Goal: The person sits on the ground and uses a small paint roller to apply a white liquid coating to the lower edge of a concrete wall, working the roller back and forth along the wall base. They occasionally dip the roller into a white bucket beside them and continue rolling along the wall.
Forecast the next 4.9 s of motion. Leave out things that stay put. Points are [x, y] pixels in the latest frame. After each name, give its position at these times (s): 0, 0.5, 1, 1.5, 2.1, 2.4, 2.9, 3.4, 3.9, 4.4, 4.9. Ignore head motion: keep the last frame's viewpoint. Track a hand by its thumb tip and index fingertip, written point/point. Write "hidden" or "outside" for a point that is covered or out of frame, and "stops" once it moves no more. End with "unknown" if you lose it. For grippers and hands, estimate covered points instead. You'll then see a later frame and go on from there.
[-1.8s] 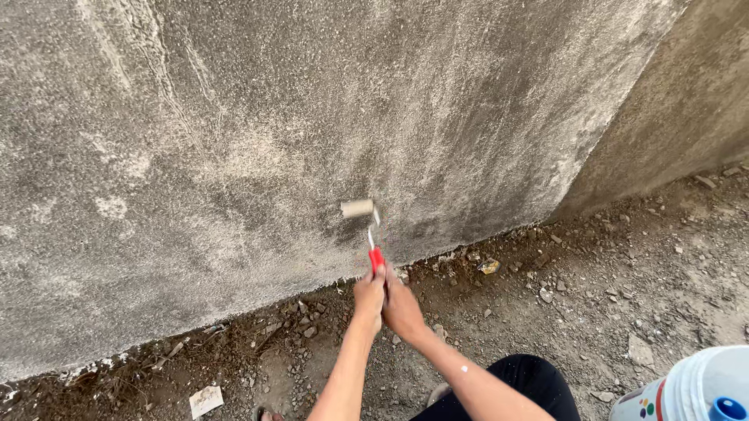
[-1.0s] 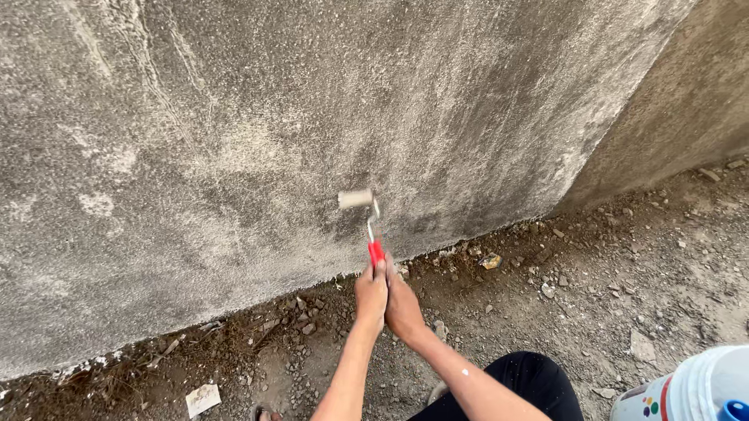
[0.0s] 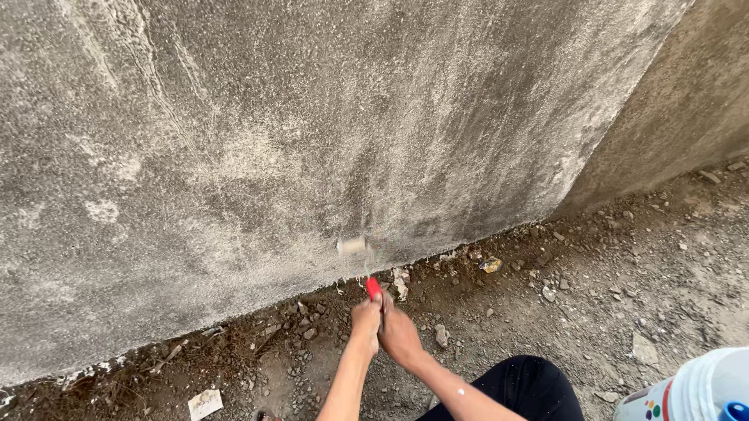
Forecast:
small paint roller with red handle: [370, 275] [375, 207] [375, 267] [380, 205] [394, 178] [392, 138] [399, 223] [391, 103] [391, 237] [415, 64] [402, 220]
left hand: [382, 287]/[391, 293] [382, 236]/[388, 228] [386, 280]/[398, 287] [388, 230]/[397, 232] [407, 211]/[413, 208] [404, 168]/[407, 170] [413, 255]/[416, 256] [402, 142]/[408, 136] [400, 258]/[410, 257] [423, 102]/[429, 100] [414, 247]/[424, 247]
right hand: [380, 311]/[383, 289] [384, 260]/[394, 226] [386, 304]/[388, 292] [389, 255]/[399, 227] [403, 232]/[408, 198] [402, 199]/[410, 168] [412, 278]/[417, 247] [401, 167]/[417, 125] [404, 281]/[405, 250] [424, 136]/[442, 90] [418, 273]/[422, 239]

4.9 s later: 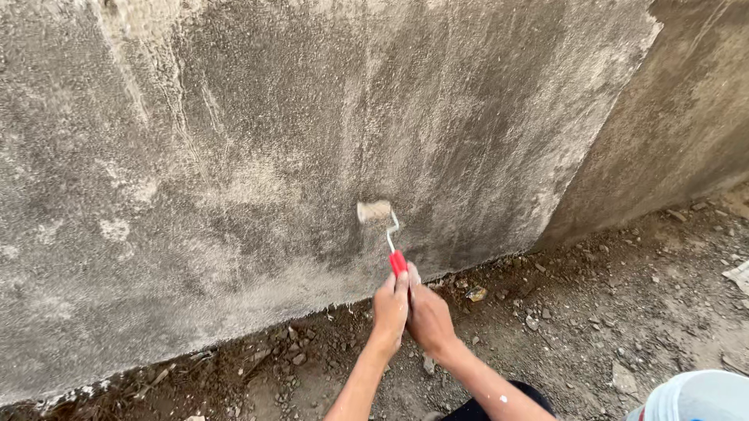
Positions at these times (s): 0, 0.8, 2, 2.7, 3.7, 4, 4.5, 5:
small paint roller with red handle: [392, 248] [350, 232] [339, 304] [293, 153] [321, 274] [309, 224] [323, 287] [305, 257]
left hand: [402, 274]/[412, 275] [356, 253]/[370, 273] [346, 314]/[356, 314] [301, 188]/[309, 190] [328, 305]/[325, 293] [316, 291]/[309, 275] [329, 320]/[343, 320] [308, 310]/[320, 307]
right hand: [406, 299]/[411, 266] [364, 287]/[370, 251] [349, 341]/[350, 315] [307, 217]/[311, 174] [334, 304]/[337, 283] [307, 265]/[323, 231] [335, 315]/[339, 294] [311, 298]/[318, 264]

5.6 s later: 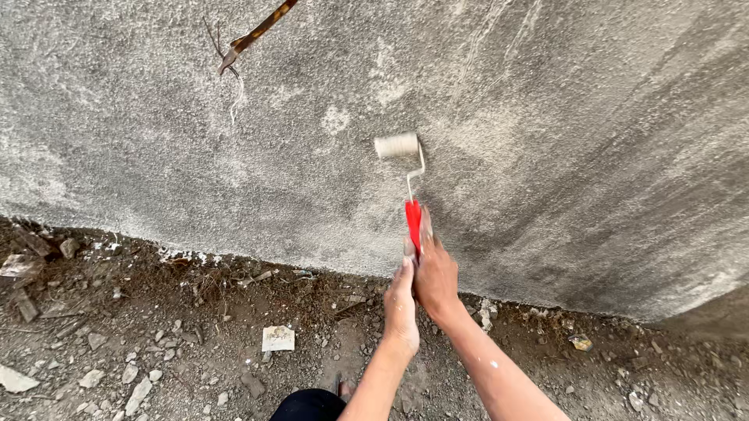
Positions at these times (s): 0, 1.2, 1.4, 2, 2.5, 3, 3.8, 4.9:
small paint roller with red handle: [412, 198] [377, 230] [375, 220] [363, 202] [357, 205] [384, 231] [436, 253] [430, 227]
left hand: [407, 261]/[413, 250] [385, 270]/[405, 272] [382, 259]/[406, 257] [372, 249]/[394, 243] [361, 251]/[386, 244] [395, 269]/[419, 269] [436, 293]/[450, 305] [431, 276]/[435, 269]
right hand: [412, 244]/[429, 208] [393, 272]/[390, 241] [392, 263]/[392, 227] [378, 246]/[379, 211] [373, 252]/[374, 217] [401, 273]/[402, 258] [440, 298]/[454, 269] [438, 277]/[443, 258]

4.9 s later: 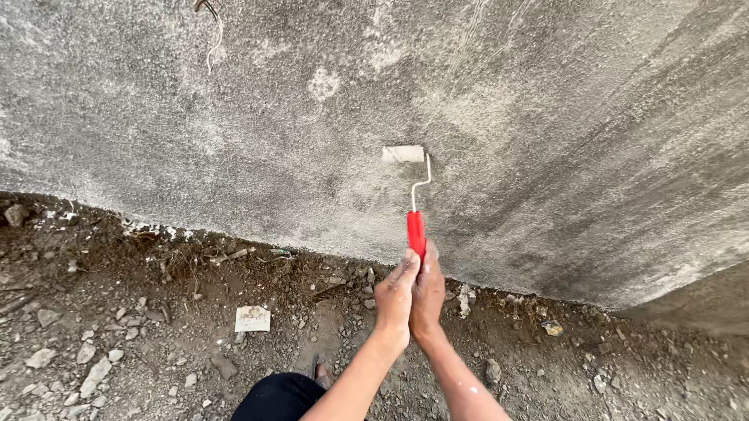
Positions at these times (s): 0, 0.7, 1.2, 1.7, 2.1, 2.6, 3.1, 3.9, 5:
small paint roller with red handle: [414, 209] [439, 236] [453, 247] [457, 258] [445, 280] [456, 279] [456, 283] [496, 271] [484, 268]
left hand: [414, 259]/[418, 252] [437, 283]/[438, 282] [457, 303]/[452, 294] [464, 308]/[461, 308] [457, 324]/[454, 332] [471, 324]/[467, 329] [475, 330]/[471, 339] [494, 336]/[488, 319] [479, 311]/[478, 307]
right hand: [421, 261]/[426, 242] [437, 282]/[431, 272] [451, 294]/[446, 289] [455, 298]/[449, 302] [448, 316]/[440, 311] [452, 310]/[451, 310] [456, 315]/[455, 309] [485, 307]/[478, 311] [463, 295]/[468, 295]

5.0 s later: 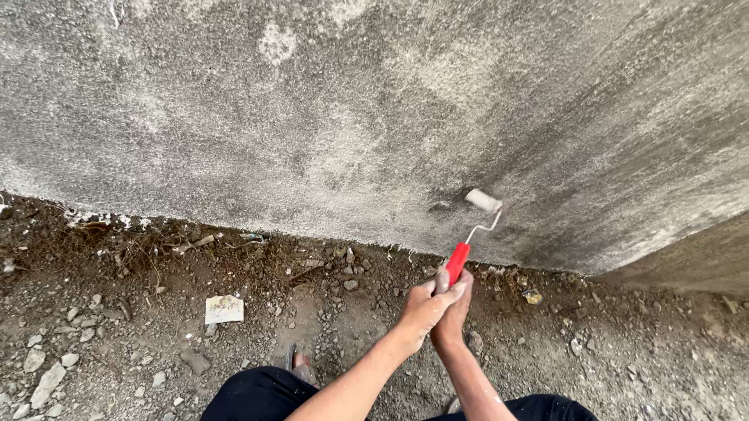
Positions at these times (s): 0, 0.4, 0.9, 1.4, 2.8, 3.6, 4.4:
small paint roller with red handle: [466, 242] [467, 243] [468, 244] [458, 254] [469, 234] [441, 254] [453, 254]
left hand: [462, 286]/[461, 282] [460, 290]/[458, 282] [470, 301]/[463, 291] [469, 313]/[456, 313] [478, 307]/[465, 277] [463, 313]/[457, 308] [470, 325]/[465, 312]
right hand: [445, 271]/[450, 270] [445, 270]/[451, 262] [453, 274]/[462, 263] [446, 281]/[442, 285] [457, 266]/[450, 274] [436, 282]/[430, 282] [446, 286]/[441, 289]

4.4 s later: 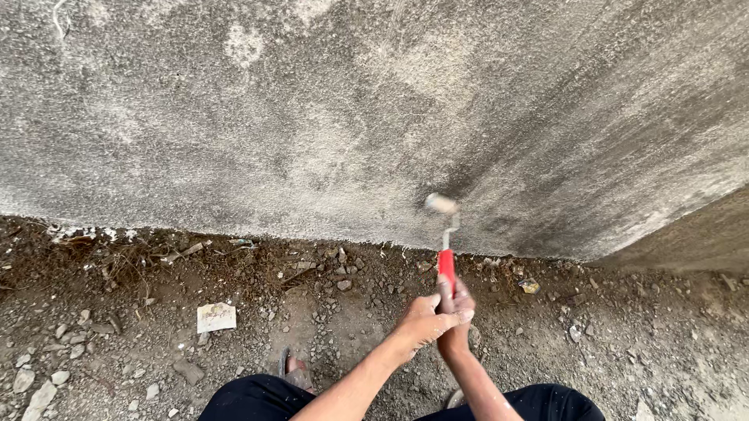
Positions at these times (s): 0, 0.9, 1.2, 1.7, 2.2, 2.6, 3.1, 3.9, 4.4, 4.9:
small paint roller with red handle: [446, 248] [438, 248] [453, 242] [450, 248] [472, 247] [461, 250] [460, 248] [460, 238] [456, 244] [460, 236]
left hand: [465, 318]/[460, 306] [460, 312]/[452, 309] [474, 320]/[451, 288] [472, 324]/[459, 303] [470, 323]/[457, 301] [465, 308]/[457, 300] [467, 306]/[456, 288] [467, 295]/[461, 286] [472, 305]/[450, 284] [477, 306]/[451, 278]
right hand: [441, 280]/[437, 283] [434, 276]/[429, 278] [452, 273]/[446, 274] [450, 279]/[442, 279] [454, 278]/[455, 280] [440, 275]/[447, 275] [446, 274]/[445, 270] [442, 265]/[446, 259] [452, 267]/[444, 269] [455, 259]/[445, 268]

